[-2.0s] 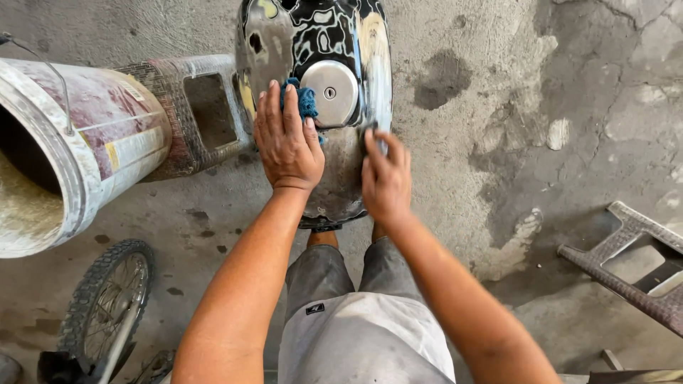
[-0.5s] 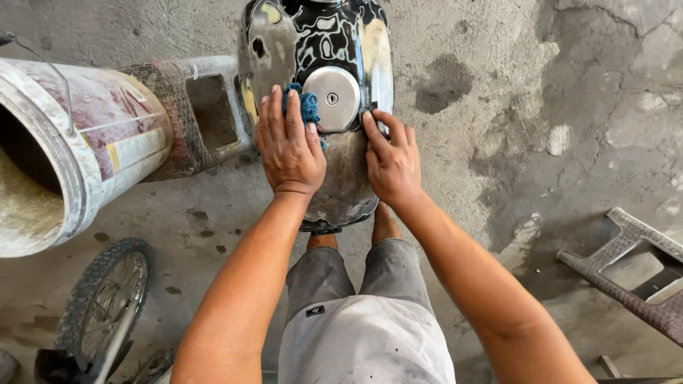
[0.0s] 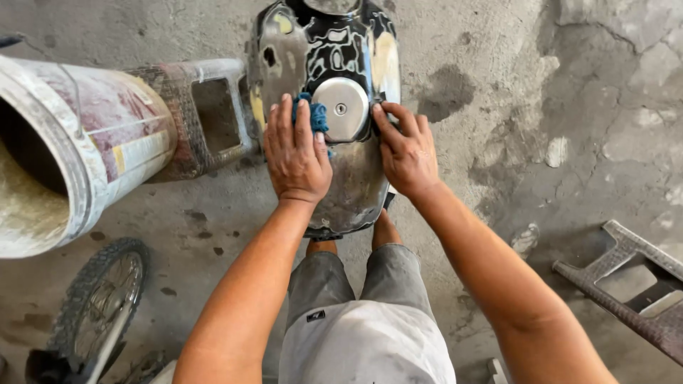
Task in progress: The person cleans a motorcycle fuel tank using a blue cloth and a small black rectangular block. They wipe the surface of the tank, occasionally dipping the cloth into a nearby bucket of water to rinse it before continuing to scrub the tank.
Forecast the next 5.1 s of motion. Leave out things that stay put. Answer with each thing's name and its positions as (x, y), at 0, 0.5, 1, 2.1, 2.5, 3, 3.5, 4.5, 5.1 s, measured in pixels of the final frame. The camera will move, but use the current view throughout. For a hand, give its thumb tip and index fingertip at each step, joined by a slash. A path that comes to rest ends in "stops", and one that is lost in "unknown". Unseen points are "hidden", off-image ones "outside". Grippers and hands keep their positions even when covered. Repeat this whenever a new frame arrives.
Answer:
motorcycle fuel tank: (328, 115) (328, 116) (324, 117) (321, 109) (320, 98) (323, 93) (324, 101) (322, 101) (326, 107)
blue cloth: (313, 115) (312, 115) (307, 116) (308, 109) (309, 101) (306, 100) (307, 106) (305, 107) (311, 114)
small black sanding block: (381, 111) (382, 109) (381, 104) (378, 87) (354, 24) (378, 55) (384, 88) (381, 105) (390, 134)
right hand: (386, 134)/(372, 101) (388, 131)/(371, 99) (387, 132)/(369, 101) (383, 106)/(369, 81) (368, 60)/(343, 29) (379, 86)/(365, 44) (381, 111)/(373, 77) (380, 134)/(370, 101) (382, 161)/(377, 132)

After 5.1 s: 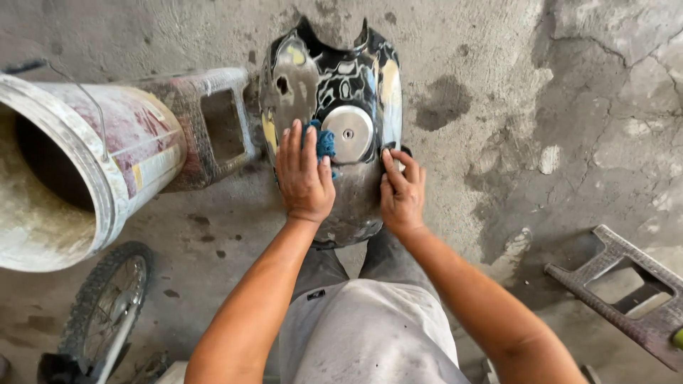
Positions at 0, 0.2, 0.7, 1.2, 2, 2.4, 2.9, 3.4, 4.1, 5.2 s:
motorcycle fuel tank: (335, 135) (331, 136) (324, 125) (312, 125) (314, 127) (321, 127) (330, 132) (334, 130) (330, 135) (330, 129)
blue cloth: (321, 142) (302, 110) (359, 152) (383, 108) (360, 170) (375, 73) (285, 91) (285, 91) (281, 98) (283, 91)
small black sanding block: (393, 156) (390, 168) (392, 189) (392, 202) (404, 195) (399, 192) (381, 191) (385, 179) (385, 156) (384, 188)
left hand: (326, 157)/(312, 127) (304, 120)/(292, 110) (387, 177)/(396, 162) (372, 128)/(392, 107) (377, 203)/(384, 189) (362, 79)/(364, 79) (299, 118)/(280, 92) (305, 120)/(277, 94) stops
right hand: (385, 179)/(381, 154) (388, 180)/(390, 155) (386, 184)/(391, 172) (393, 187)/(395, 171) (410, 185)/(411, 171) (405, 186)/(404, 172) (378, 198)/(389, 186) (382, 197)/(389, 183) (386, 166)/(389, 153) (382, 200)/(389, 186)

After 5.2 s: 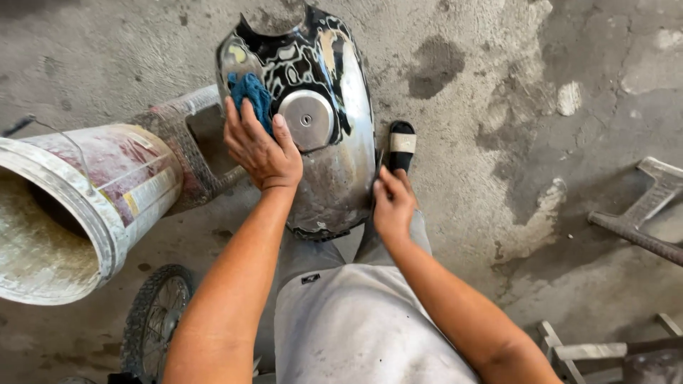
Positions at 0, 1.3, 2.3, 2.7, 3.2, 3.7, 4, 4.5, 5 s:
blue cloth: (251, 97) (328, 72) (259, 54) (260, 51) (258, 47) (270, 51) (272, 55) (269, 47) (270, 53)
small black sanding block: (379, 171) (355, 102) (327, 36) (327, 60) (322, 17) (334, 43) (334, 21) (328, 13) (327, 14)
left hand: (277, 115)/(246, 98) (323, 88)/(324, 63) (272, 65)/(249, 48) (275, 62)/(247, 34) (270, 57)/(242, 36) (289, 59)/(257, 37) (289, 65)/(260, 40) (286, 58)/(254, 32) (287, 64)/(257, 39)
right hand: (379, 183)/(384, 168) (356, 119)/(357, 99) (340, 67)/(330, 38) (341, 91)/(326, 61) (336, 25)/(320, 10) (350, 68)/(334, 37) (348, 20)/(336, 10) (342, 24)/(331, 17) (337, 19)/(337, 8)

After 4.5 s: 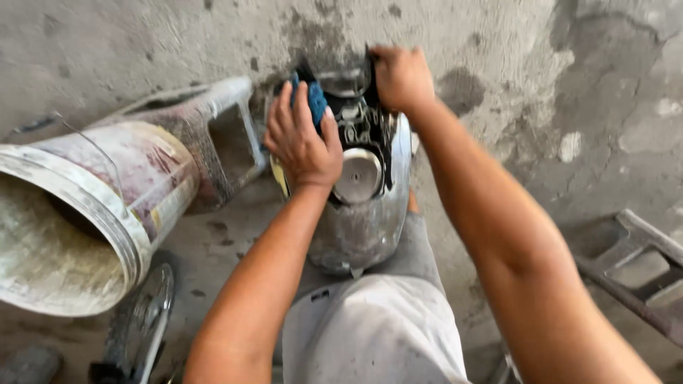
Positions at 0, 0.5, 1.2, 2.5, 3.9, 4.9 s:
small black sanding block: (370, 59) (368, 58) (377, 90) (366, 61) (378, 90) (384, 94)
right hand: (383, 74)/(372, 62) (378, 67)/(379, 53) (366, 140)/(374, 105) (352, 52)/(373, 48) (348, 144)/(380, 95) (346, 156)/(386, 99)

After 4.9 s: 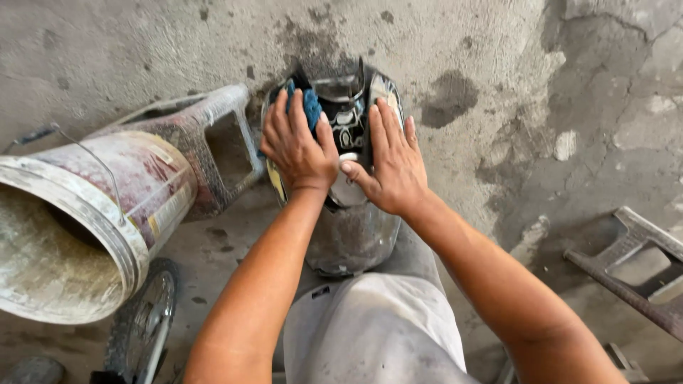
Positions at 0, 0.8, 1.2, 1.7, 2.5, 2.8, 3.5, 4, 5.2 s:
small black sanding block: (379, 94) (381, 80) (383, 72) (379, 72) (373, 57) (364, 67) (364, 64) (373, 68) (375, 100)
right hand: (343, 157)/(381, 99) (345, 60)/(368, 52) (359, 109)/(387, 71) (352, 117)/(386, 74) (340, 109)/(375, 62) (343, 76)/(371, 51) (344, 56)/(369, 46) (358, 68)/(379, 52) (337, 168)/(377, 106)

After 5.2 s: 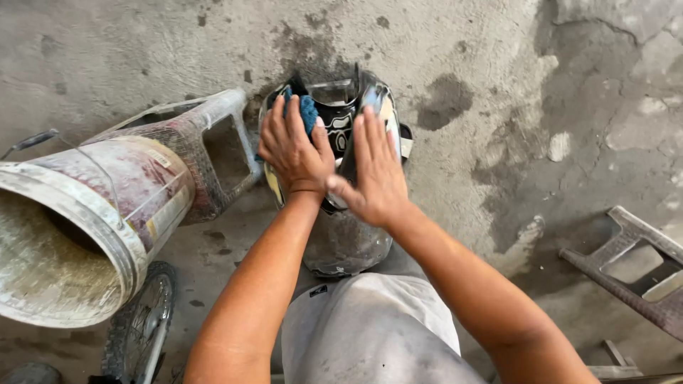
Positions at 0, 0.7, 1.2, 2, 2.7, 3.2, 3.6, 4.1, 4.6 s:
small black sanding block: (369, 105) (365, 85) (363, 84) (369, 91) (387, 163) (376, 165) (380, 96) (379, 83) (382, 83)
right hand: (333, 171)/(371, 110) (348, 102)/(372, 69) (344, 143)/(371, 84) (376, 110)/(378, 82) (387, 180)/(392, 167) (375, 182)/(377, 174) (382, 116)/(386, 107) (384, 103)/(386, 103) (384, 103)/(389, 95)

